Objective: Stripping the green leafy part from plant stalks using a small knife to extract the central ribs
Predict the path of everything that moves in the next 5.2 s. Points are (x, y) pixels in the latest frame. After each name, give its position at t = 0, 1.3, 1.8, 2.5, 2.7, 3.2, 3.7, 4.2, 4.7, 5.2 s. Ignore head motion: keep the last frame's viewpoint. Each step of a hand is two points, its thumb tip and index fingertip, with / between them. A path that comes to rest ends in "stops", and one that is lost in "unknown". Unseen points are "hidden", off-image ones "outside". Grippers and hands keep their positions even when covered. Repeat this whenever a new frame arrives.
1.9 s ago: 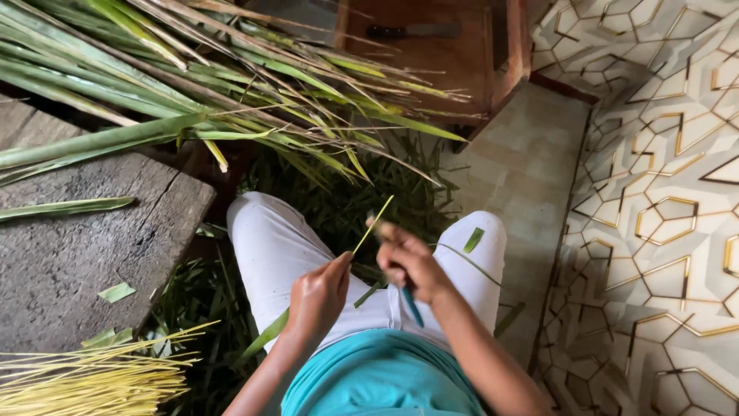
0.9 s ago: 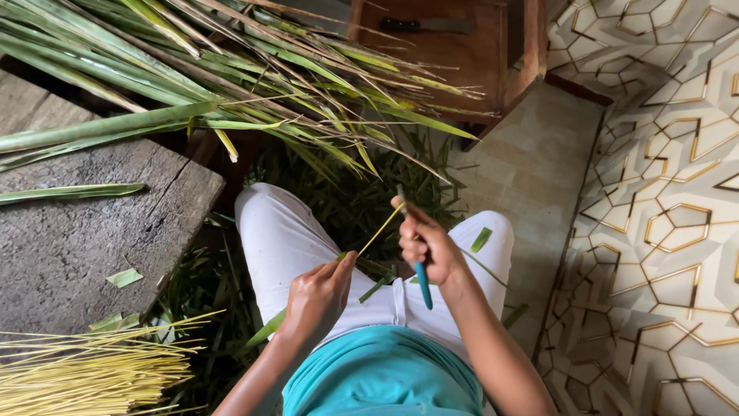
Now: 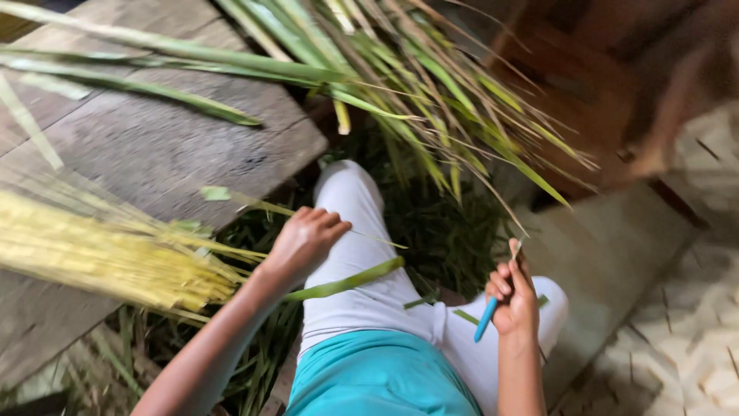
small knife with blue handle: (498, 294) (470, 297) (463, 293) (476, 303) (478, 307) (481, 310) (479, 314) (481, 323) (469, 324) (471, 319)
long green palm leaf: (133, 87) (114, 74) (92, 83) (329, 134) (436, 148) outside (574, 125) (632, 167) (663, 192) (693, 207)
left hand: (337, 229)/(346, 231) (255, 114)/(245, 103) (267, 153)/(228, 134) (430, 313)/(432, 291) (463, 342)/(484, 315) (460, 333)/(475, 320) (453, 284)/(459, 287) (457, 271)/(461, 267) (454, 275)/(456, 265) (451, 282)/(459, 270)
right hand: (513, 264)/(516, 241) (477, 267)/(476, 249) (469, 265)/(468, 245) (485, 277)/(482, 257) (487, 281)/(486, 261) (490, 284)/(487, 263) (488, 288)/(486, 266) (484, 299)/(484, 268) (471, 296)/(469, 272) (470, 292)/(468, 275)

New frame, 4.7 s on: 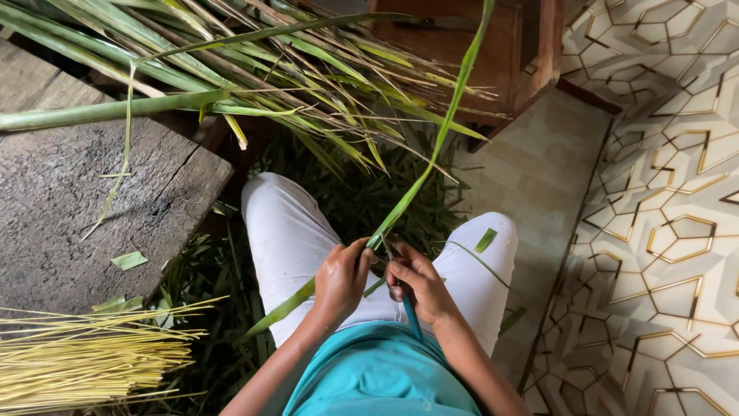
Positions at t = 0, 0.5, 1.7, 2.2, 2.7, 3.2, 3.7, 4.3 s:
small knife with blue handle: (403, 290) (397, 288) (401, 288) (403, 288) (408, 288) (420, 264) (421, 254) (414, 257)
long green palm leaf: (448, 121) (466, 126) (465, 137) (438, 141) (435, 138) (421, 169) (423, 180) (411, 198)
left hand: (367, 254)/(369, 243) (368, 261)/(371, 247) (379, 258)/(380, 264) (383, 261)/(376, 268) (378, 263)/(377, 264) (363, 286)/(364, 263) (345, 282)/(356, 258) (318, 274)/(324, 209)
right hand: (394, 265)/(386, 243) (386, 263)/(380, 249) (384, 266)/(383, 263) (388, 263)/(380, 246) (398, 257)/(391, 237) (414, 228)/(411, 206) (420, 223)/(418, 199) (412, 226)/(414, 203)

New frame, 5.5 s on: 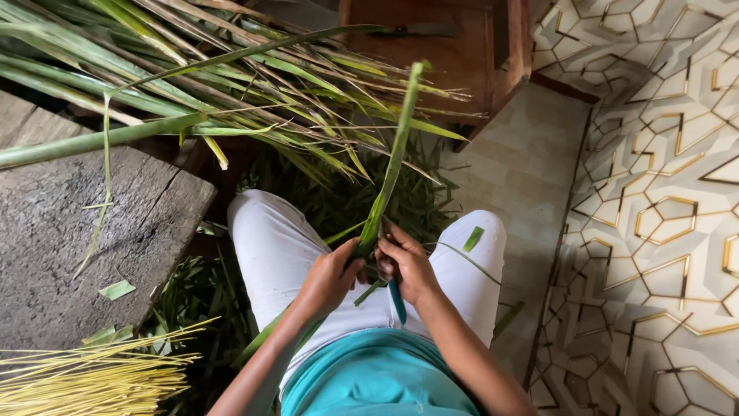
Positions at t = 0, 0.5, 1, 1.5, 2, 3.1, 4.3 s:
small knife with blue handle: (390, 275) (406, 262) (401, 266) (405, 259) (413, 250) (414, 245) (416, 240)
long green palm leaf: (385, 196) (392, 206) (388, 206) (387, 213) (387, 217) (387, 208) (355, 215)
left hand: (361, 264)/(365, 241) (338, 293)/(347, 277) (357, 267)/(366, 258) (359, 289)/(357, 259) (336, 294)/(342, 270) (354, 255)/(360, 264) (342, 249)/(339, 245)
right hand: (382, 241)/(381, 217) (397, 230)/(400, 203) (392, 233)/(395, 206) (399, 228)/(401, 201) (408, 217)/(411, 191) (404, 214)/(399, 190) (412, 211)/(416, 194)

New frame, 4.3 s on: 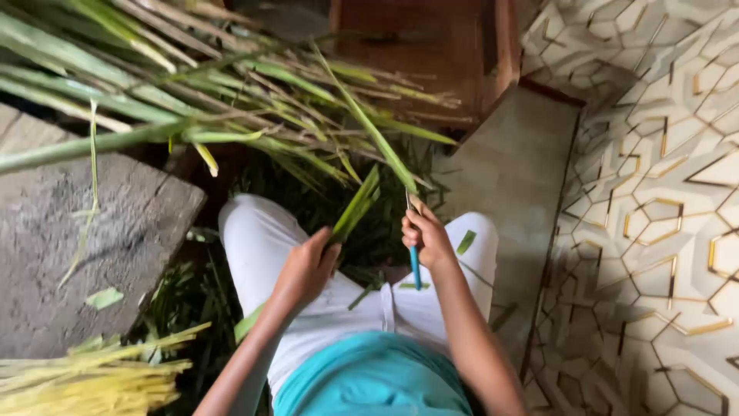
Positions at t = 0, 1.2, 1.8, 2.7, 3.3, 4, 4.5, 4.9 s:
small knife with blue handle: (412, 240) (407, 279) (386, 281) (401, 271) (435, 233) (423, 245) (384, 298) (420, 253)
long green palm leaf: (350, 217) (337, 219) (382, 237) (377, 243) (336, 257) (340, 274) (351, 259) (344, 271)
left hand: (337, 251)/(335, 247) (349, 220)/(349, 216) (368, 243)/(363, 250) (365, 262)/(370, 254) (324, 277)/(327, 270) (329, 294)/(332, 282) (336, 279)/(341, 258) (323, 294)/(332, 263)
right hand: (407, 212)/(411, 195) (396, 247)/(395, 214) (373, 260)/(368, 252) (392, 239)/(387, 240) (428, 204)/(425, 182) (418, 218)/(409, 195) (369, 272)/(356, 241) (414, 225)/(403, 202)

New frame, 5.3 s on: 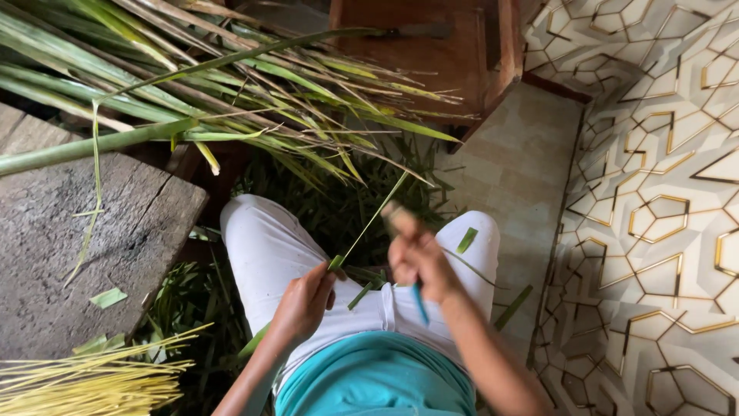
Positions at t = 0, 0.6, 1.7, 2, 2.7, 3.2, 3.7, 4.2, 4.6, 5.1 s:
small knife with blue handle: (410, 272) (437, 232) (382, 287) (385, 287) (396, 271) (416, 255) (423, 245) (390, 283) (423, 254) (399, 267)
long green palm leaf: (341, 261) (343, 272) (381, 240) (384, 244) (369, 244) (354, 234) (360, 250) (369, 246) (355, 236) (372, 233)
left hand: (335, 277)/(337, 288) (333, 289)/(335, 306) (358, 262)/(359, 268) (352, 255)/(353, 268) (358, 272)/(359, 274) (337, 269)/(341, 273) (335, 285)/(343, 280) (346, 271)/(359, 286) (342, 272)/(340, 276) (341, 274)/(354, 275)
right hand: (399, 239)/(393, 209) (430, 194)/(426, 205) (366, 266)/(364, 266) (366, 272)/(370, 278) (383, 243)/(387, 245) (403, 225)/(401, 197) (414, 215)/(404, 193) (375, 259)/(362, 240) (414, 221)/(408, 193) (391, 239)/(381, 217)

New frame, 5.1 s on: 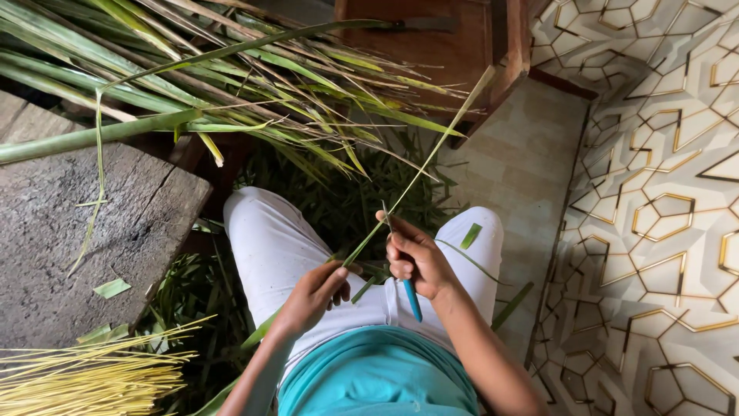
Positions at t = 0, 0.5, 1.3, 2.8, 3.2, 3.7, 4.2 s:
small knife with blue handle: (402, 263) (387, 292) (391, 287) (385, 282) (431, 237) (414, 257) (395, 280)
left hand: (344, 270)/(356, 271) (351, 257)/(354, 262) (374, 274)/(366, 257) (355, 262)/(357, 255) (349, 273)/(349, 283) (347, 269)/(352, 289) (351, 272)/(346, 277)
right hand: (395, 236)/(384, 213) (370, 266)/(361, 247) (373, 259)/(375, 262) (372, 257)/(364, 236) (423, 204)/(419, 186) (400, 230)/(390, 206) (380, 254)/(367, 240)

